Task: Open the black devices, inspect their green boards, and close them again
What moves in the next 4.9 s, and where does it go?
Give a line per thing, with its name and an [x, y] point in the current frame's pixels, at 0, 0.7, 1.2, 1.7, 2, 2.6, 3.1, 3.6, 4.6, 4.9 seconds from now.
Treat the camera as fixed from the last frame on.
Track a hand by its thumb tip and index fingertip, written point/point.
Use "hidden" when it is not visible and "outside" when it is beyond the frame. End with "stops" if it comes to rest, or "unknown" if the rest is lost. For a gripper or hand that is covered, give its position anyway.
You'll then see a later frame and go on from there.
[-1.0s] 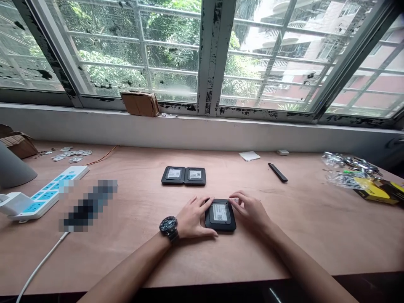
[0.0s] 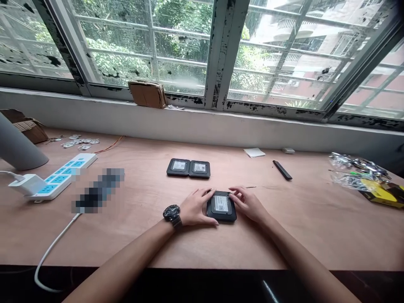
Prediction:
black square device: [222, 210] [224, 207] [224, 210] [224, 210] [222, 217] [202, 213] [226, 198] [226, 198] [226, 198] [222, 205]
black device cover with label: [222, 205] [221, 205] [221, 207] [222, 206] [224, 205] [233, 207] [231, 207] [232, 206] [236, 193] [219, 202]
left hand: [219, 229]/[218, 190] [218, 225]/[215, 184] [217, 227]/[212, 185] [218, 228]/[211, 184] [219, 227]/[210, 182] [190, 224]/[184, 195] [188, 226]/[184, 197] [180, 228]/[179, 198] [197, 194]/[196, 183] [196, 192]/[197, 186]
right hand: [232, 195]/[229, 192] [213, 196]/[225, 193] [213, 196]/[226, 195] [214, 195]/[226, 196] [221, 196]/[230, 193] [243, 202]/[242, 207] [249, 206]/[242, 208] [247, 229]/[238, 191] [231, 206]/[226, 178] [211, 218]/[205, 187]

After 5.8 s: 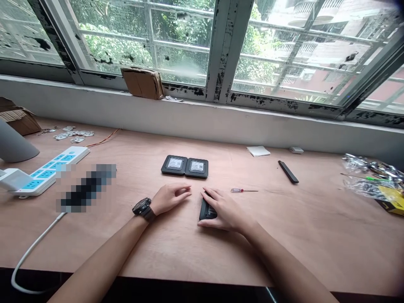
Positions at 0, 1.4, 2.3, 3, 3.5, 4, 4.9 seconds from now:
black square device: [211, 212] [214, 218] [213, 219] [213, 220] [212, 219] [217, 220] [218, 217]
black device cover with label: [211, 208] [215, 212] [214, 213] [213, 214] [212, 214] [218, 213] [219, 211]
left hand: [190, 194]/[192, 188] [190, 193]/[192, 189] [190, 194]/[192, 189] [189, 194]/[192, 189] [190, 194]/[192, 189] [202, 214]/[208, 206] [207, 233]/[218, 229]
right hand: [201, 227]/[199, 193] [207, 229]/[202, 197] [206, 228]/[203, 198] [205, 231]/[201, 198] [206, 232]/[201, 199] [236, 228]/[236, 198] [232, 229]/[227, 204]

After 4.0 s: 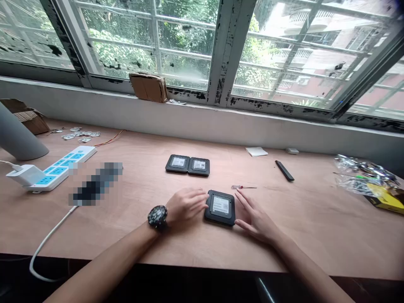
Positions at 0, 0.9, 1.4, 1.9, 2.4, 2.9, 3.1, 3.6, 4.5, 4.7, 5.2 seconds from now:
black square device: [220, 211] [221, 210] [223, 207] [225, 206] [226, 208] [224, 208] [224, 208] [224, 208] [222, 208] [216, 202] [191, 199]
black device cover with label: [220, 206] [221, 205] [223, 202] [226, 202] [226, 202] [225, 203] [225, 203] [225, 203] [224, 204] [218, 196] [193, 194]
small red-handled screwdriver: [242, 187] [242, 187] [242, 187] [242, 173] [238, 185] [239, 184] [229, 180] [220, 185] [237, 182] [237, 178] [233, 183]
left hand: [206, 208]/[211, 200] [211, 224]/[221, 221] [206, 210]/[215, 208] [213, 224]/[218, 200] [213, 222]/[217, 202] [201, 197]/[203, 193] [197, 192]/[199, 190] [195, 190]/[197, 189] [201, 215]/[216, 203] [204, 219]/[214, 206] [194, 214]/[200, 195]
right hand: [237, 221]/[237, 193] [233, 222]/[228, 199] [241, 206]/[236, 200] [240, 175]/[239, 173] [242, 179]/[236, 176] [240, 176]/[243, 176] [235, 171]/[234, 173] [226, 175]/[220, 178] [236, 181]/[235, 181] [235, 179]/[234, 179] [232, 186]/[229, 185]

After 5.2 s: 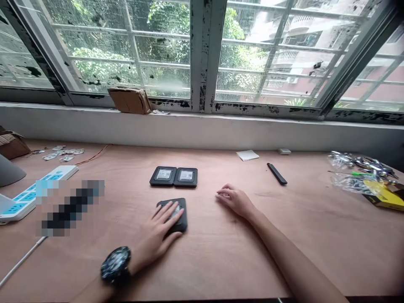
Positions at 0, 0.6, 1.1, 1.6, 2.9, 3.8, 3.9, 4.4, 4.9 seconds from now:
black square device: [173, 217] [138, 180] [152, 178] [164, 180] stops
black device cover with label: [173, 213] [138, 178] [151, 175] [164, 178] stops
black square device: [163, 176] [163, 176] [172, 178] [187, 180] stops
black square device: [186, 178] [186, 178] [194, 179] [210, 181] [206, 221] [208, 225] stops
black device cover with label: [186, 176] [186, 176] [194, 177] [210, 178] [205, 216] [208, 219] stops
small red-handled screwdriver: [220, 194] hidden hidden hidden [227, 187] [220, 201] [220, 201] [218, 202] [200, 201]
left hand: [178, 233]/[184, 211] [143, 182]/[143, 173] [161, 180]/[156, 171] [178, 184]/[171, 175] [197, 237]/[199, 211] [198, 227]/[198, 202] [198, 227]/[199, 202] [198, 241]/[197, 203] [188, 242]/[191, 206]
right hand: [219, 197]/[217, 197] [218, 199]/[215, 200] [215, 202]/[213, 201] [214, 205]/[213, 205] [225, 189]/[224, 187] [226, 193]/[225, 191] [226, 194]/[225, 192] [225, 190]/[216, 189] [205, 192]/[202, 194]

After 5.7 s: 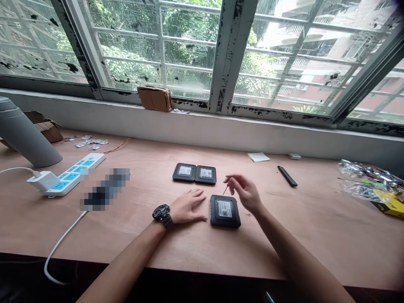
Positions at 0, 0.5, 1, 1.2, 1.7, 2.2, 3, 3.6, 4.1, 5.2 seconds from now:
black square device: [225, 215] [225, 215] [225, 215] [225, 214] [226, 214] [226, 215] [209, 211] stops
black device cover with label: [225, 210] [225, 210] [225, 210] [225, 210] [226, 209] [226, 210] [239, 198] [239, 213] [237, 211] [249, 201]
small red-handled screwdriver: [227, 186] [242, 187] [241, 193] [251, 192] stops
left hand: [209, 221]/[208, 197] [207, 189]/[206, 172] [209, 184]/[206, 168] [213, 197]/[214, 178] [221, 227]/[221, 190] [219, 228]/[217, 188] [207, 238]/[199, 198] [204, 223]/[202, 199] [190, 230]/[191, 203] [194, 188]/[195, 178]
right hand: [231, 180]/[226, 178] [242, 189]/[239, 189] [239, 191]/[237, 192] [233, 201]/[233, 201] [222, 200]/[231, 197] [217, 198]/[230, 199] [238, 197]/[237, 195] [253, 215]/[247, 216] [255, 216]/[252, 197] [250, 197]/[237, 176]

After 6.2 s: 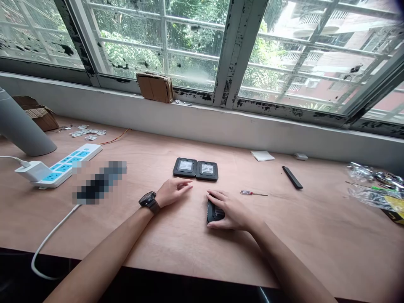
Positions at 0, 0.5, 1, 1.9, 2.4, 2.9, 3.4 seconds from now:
small red-handled screwdriver: [251, 194] [251, 194] [251, 194] [251, 194] [249, 191] [238, 192] [234, 190]
left hand: [192, 186]/[194, 183] [191, 187]/[193, 183] [194, 191]/[197, 185] [212, 226]/[222, 223] [210, 218]/[213, 197] [211, 223]/[214, 193] [211, 222]/[214, 194]
right hand: [210, 230]/[206, 195] [209, 229]/[207, 196] [229, 235]/[227, 196] [231, 238]/[226, 205] [248, 192]/[245, 192] [243, 183]/[235, 178] [239, 184]/[231, 183]

